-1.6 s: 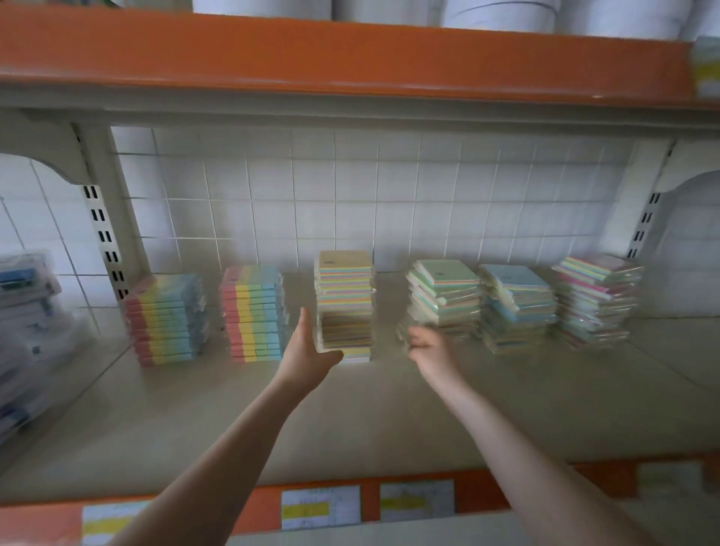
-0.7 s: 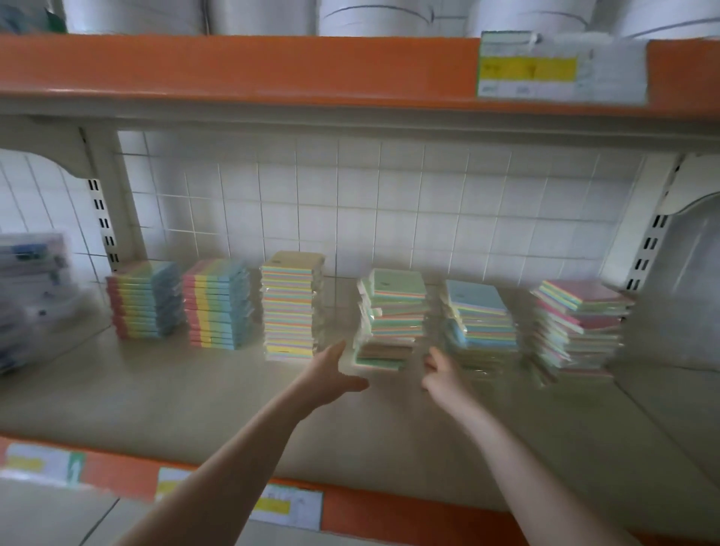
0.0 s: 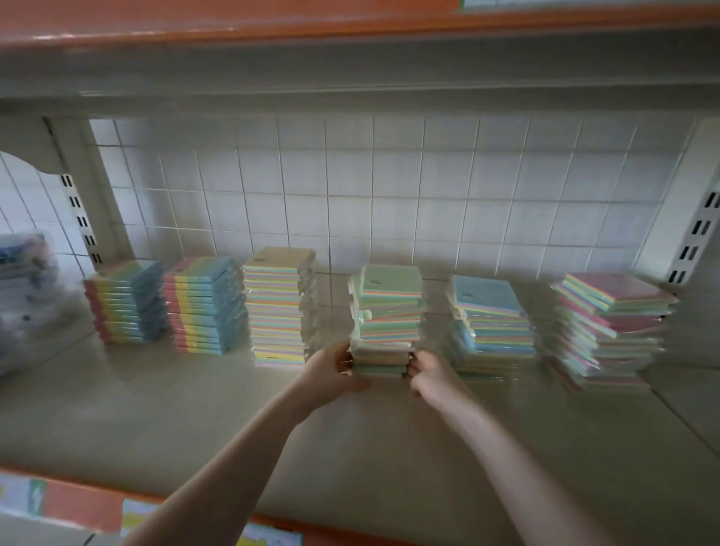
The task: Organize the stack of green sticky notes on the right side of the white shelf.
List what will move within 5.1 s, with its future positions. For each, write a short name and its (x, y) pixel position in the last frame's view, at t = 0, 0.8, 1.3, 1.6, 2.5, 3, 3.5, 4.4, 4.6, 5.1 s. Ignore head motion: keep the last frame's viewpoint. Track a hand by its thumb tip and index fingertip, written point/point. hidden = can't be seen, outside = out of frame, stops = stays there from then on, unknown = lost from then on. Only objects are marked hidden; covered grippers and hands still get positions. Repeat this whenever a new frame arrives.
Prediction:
left hand: (370, 389)/(371, 356) (382, 342)/(376, 306) (389, 341)/(361, 276) (386, 333)/(354, 275) (389, 328)/(361, 275) (381, 321)/(370, 280) (343, 288)/(377, 297) (392, 343)/(376, 297) (395, 338)/(373, 290) (341, 294)/(371, 303)
right hand: (412, 388)/(392, 354) (410, 362)/(397, 324) (412, 354)/(401, 300) (415, 342)/(402, 295) (424, 296)/(411, 288) (426, 298)/(411, 290) (441, 305)/(407, 317) (439, 290)/(401, 298) (438, 286)/(399, 295) (417, 323)/(423, 301)

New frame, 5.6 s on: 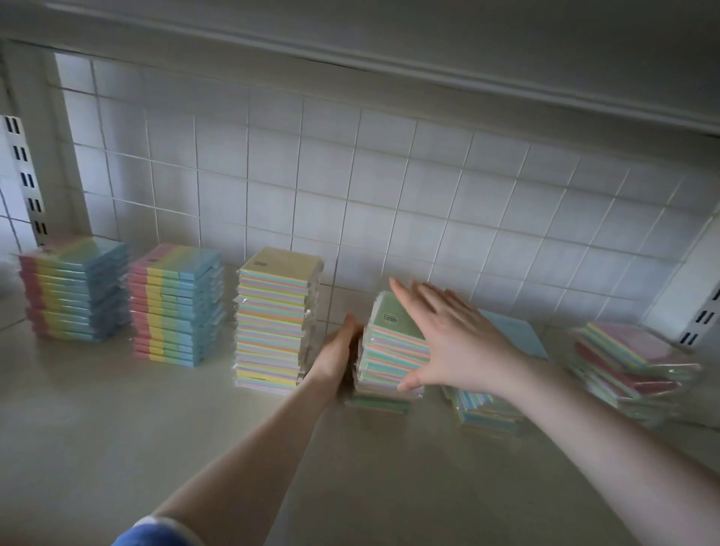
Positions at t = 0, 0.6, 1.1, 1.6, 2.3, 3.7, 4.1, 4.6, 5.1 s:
left hand: (355, 317)/(383, 333) (355, 317)/(377, 328) (347, 314)/(380, 325) (360, 307)/(385, 317) (346, 315)/(374, 315) (388, 384)/(364, 329) (387, 385)/(370, 328) (365, 286)/(386, 305) (358, 294)/(363, 281)
right hand: (393, 385)/(391, 270) (396, 367)/(380, 276) (390, 385)/(395, 266) (404, 409)/(387, 292) (376, 347)/(412, 284) (406, 391)/(401, 348) (402, 374)/(395, 343) (453, 308)/(421, 309) (431, 300)/(403, 315)

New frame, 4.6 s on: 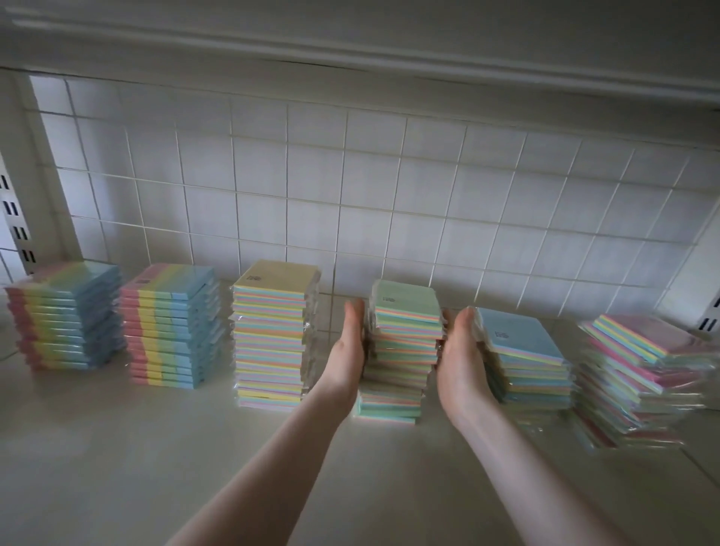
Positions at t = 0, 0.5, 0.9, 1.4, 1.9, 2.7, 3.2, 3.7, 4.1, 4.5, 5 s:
left hand: (363, 294)/(388, 311) (357, 302)/(363, 288) (345, 286)/(380, 284) (359, 295)/(377, 314) (353, 286)/(364, 280) (405, 334)/(378, 290) (395, 414)/(368, 353) (387, 418)/(371, 357) (381, 411)/(370, 369) (392, 398)/(377, 363) (392, 407)/(374, 340)
right hand: (458, 309)/(424, 312) (434, 303)/(406, 319) (441, 301)/(423, 295) (438, 300)/(416, 302) (433, 301)/(433, 284) (450, 291)/(420, 284) (458, 345)/(417, 353) (448, 361)/(415, 365) (447, 363)/(414, 368) (444, 351)/(401, 359) (442, 348)/(402, 362)

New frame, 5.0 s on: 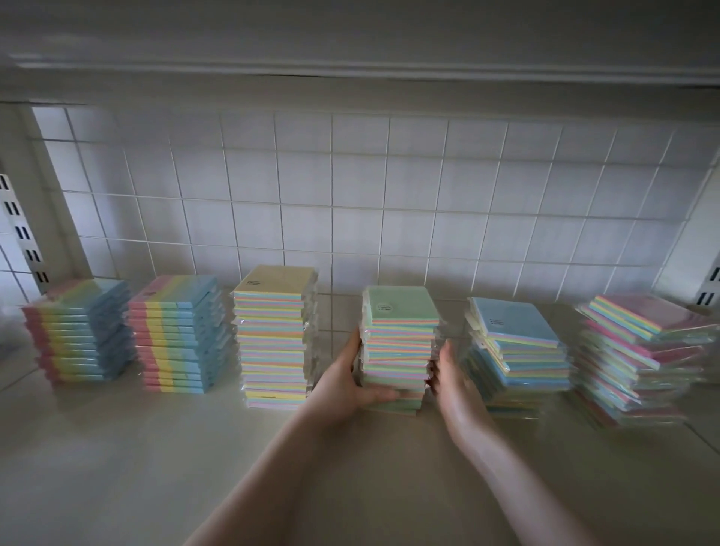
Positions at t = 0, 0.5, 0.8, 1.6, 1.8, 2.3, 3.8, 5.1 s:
left hand: (396, 399)/(375, 336) (400, 395)/(373, 330) (399, 382)/(379, 336) (396, 369)/(378, 339) (403, 364)/(366, 318) (381, 326)/(366, 301) (345, 321)/(387, 333) (343, 307)/(379, 316)
right hand: (440, 338)/(403, 354) (442, 329)/(404, 351) (445, 316)/(414, 338) (436, 312)/(407, 327) (446, 307)/(404, 318) (440, 296)/(410, 299) (443, 328)/(416, 337) (448, 316)/(414, 345)

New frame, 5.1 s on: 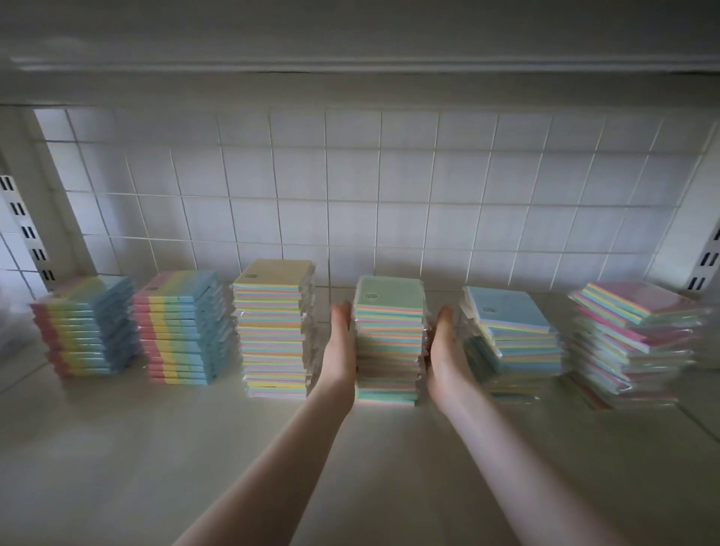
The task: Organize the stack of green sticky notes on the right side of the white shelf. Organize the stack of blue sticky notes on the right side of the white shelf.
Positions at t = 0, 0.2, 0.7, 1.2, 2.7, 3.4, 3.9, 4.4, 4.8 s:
left hand: (340, 298)/(376, 307) (343, 290)/(378, 301) (343, 277)/(362, 277) (352, 280)/(384, 294) (345, 283)/(380, 292) (340, 319)/(339, 316) (364, 409)/(341, 389) (414, 424)/(393, 400) (464, 383)/(443, 369)
right hand: (443, 305)/(411, 334) (434, 300)/(392, 327) (447, 291)/(405, 306) (429, 266)/(395, 292) (435, 283)/(389, 312) (451, 326)/(431, 343) (504, 425)/(495, 426) (621, 435)/(595, 442) (603, 371)/(582, 368)

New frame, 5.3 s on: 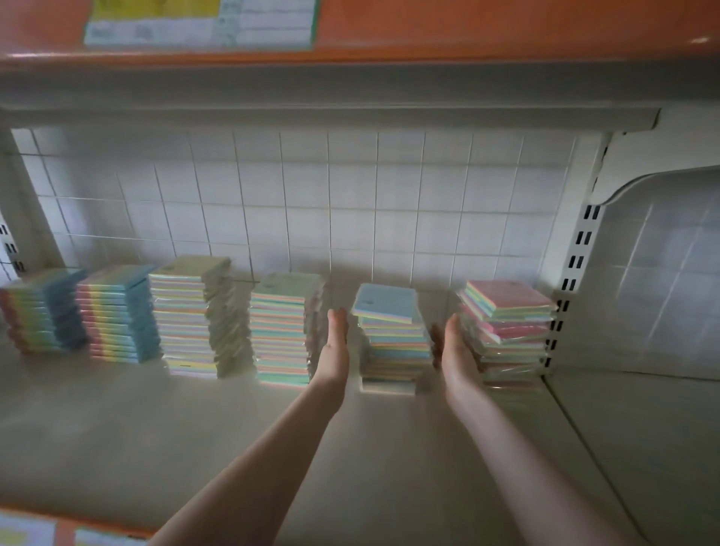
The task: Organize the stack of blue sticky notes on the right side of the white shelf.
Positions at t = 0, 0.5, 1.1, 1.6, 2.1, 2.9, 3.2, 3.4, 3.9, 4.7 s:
left hand: (334, 308)/(350, 309) (363, 294)/(390, 309) (363, 279)/(381, 295) (353, 316)/(381, 333) (353, 321)/(385, 335) (363, 322)/(378, 337) (353, 317)/(375, 333) (351, 314)/(378, 333) (352, 307)/(378, 331) (350, 311)/(368, 336)
right hand: (453, 315)/(421, 333) (437, 306)/(404, 330) (431, 286)/(417, 299) (445, 330)/(416, 346) (434, 328)/(421, 342) (445, 321)/(417, 328) (438, 362)/(431, 373) (418, 361)/(409, 378) (409, 356)/(396, 369) (393, 401)/(387, 398)

